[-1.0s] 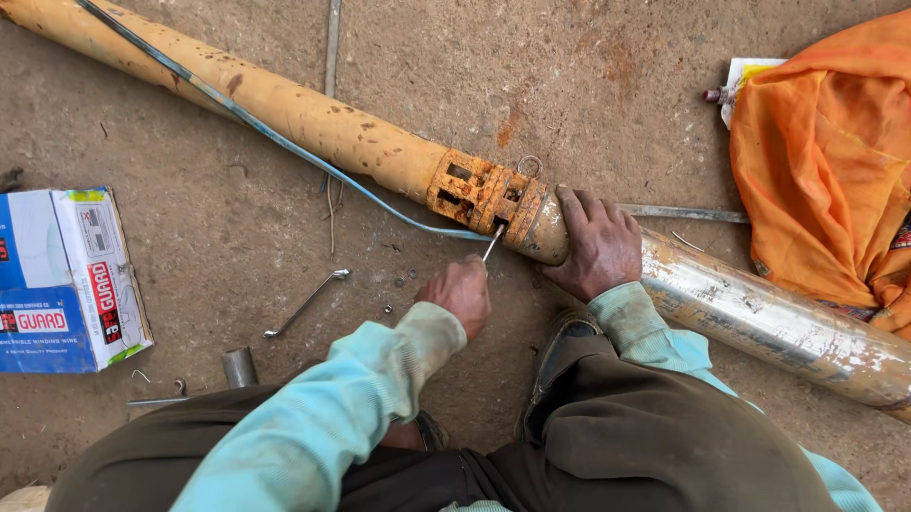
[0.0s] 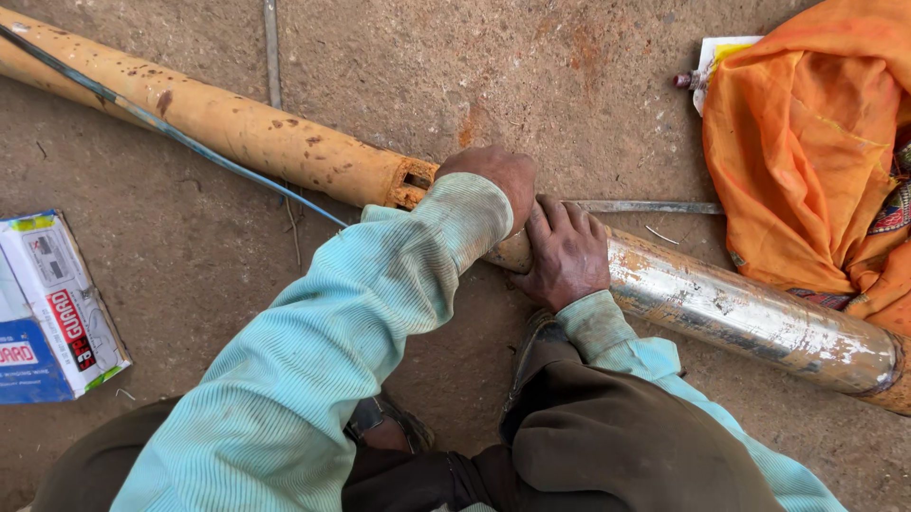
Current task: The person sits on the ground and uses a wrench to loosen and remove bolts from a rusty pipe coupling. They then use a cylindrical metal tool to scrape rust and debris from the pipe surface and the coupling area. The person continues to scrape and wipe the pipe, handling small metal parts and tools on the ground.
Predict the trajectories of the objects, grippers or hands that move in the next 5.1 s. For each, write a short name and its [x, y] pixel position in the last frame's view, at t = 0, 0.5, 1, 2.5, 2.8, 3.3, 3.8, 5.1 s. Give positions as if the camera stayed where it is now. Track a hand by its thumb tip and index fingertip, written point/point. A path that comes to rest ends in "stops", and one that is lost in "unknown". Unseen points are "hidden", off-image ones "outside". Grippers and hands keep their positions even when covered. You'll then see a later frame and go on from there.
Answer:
long pump pipe with rusty coupling: [434, 192] [510, 134] [579, 69] [603, 61] [589, 65] [489, 107] stops
small rust-stained wrench: [470, 159] [465, 98] [371, 272] [478, 229] [481, 231] [458, 194] [589, 133] hidden
silver offset ring spanner: [271, 320] [271, 320] [271, 320] [271, 320] [271, 320] hidden hidden [171, 223]
left hand: [510, 195]/[508, 183] [406, 123]/[429, 100] [379, 285]/[384, 280] [468, 253]/[467, 244] [464, 247]/[468, 230] [453, 224]/[447, 223] [567, 150]/[562, 133] [335, 198]/[339, 183]
right hand: [510, 274]/[526, 196] [573, 200]/[587, 112] [682, 136]/[736, 42] [741, 89]/[803, 15] [733, 95]/[791, 17] [594, 150]/[565, 157] [592, 111]/[557, 110] unknown

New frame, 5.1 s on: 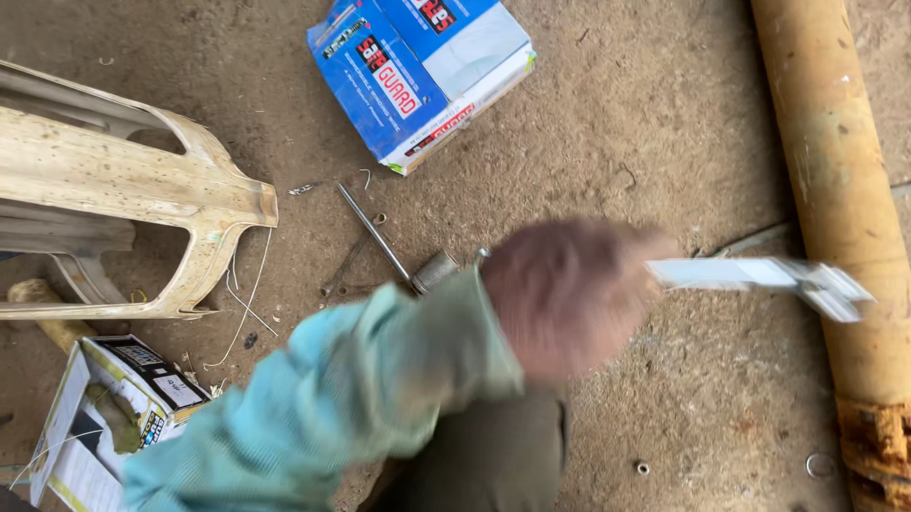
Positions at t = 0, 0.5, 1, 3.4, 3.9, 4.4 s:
silver offset ring spanner: [726, 273] [407, 249] [440, 255] stops
left hand: [639, 283]/[651, 279] [403, 273]/[403, 260] [431, 273]/[433, 263] unknown

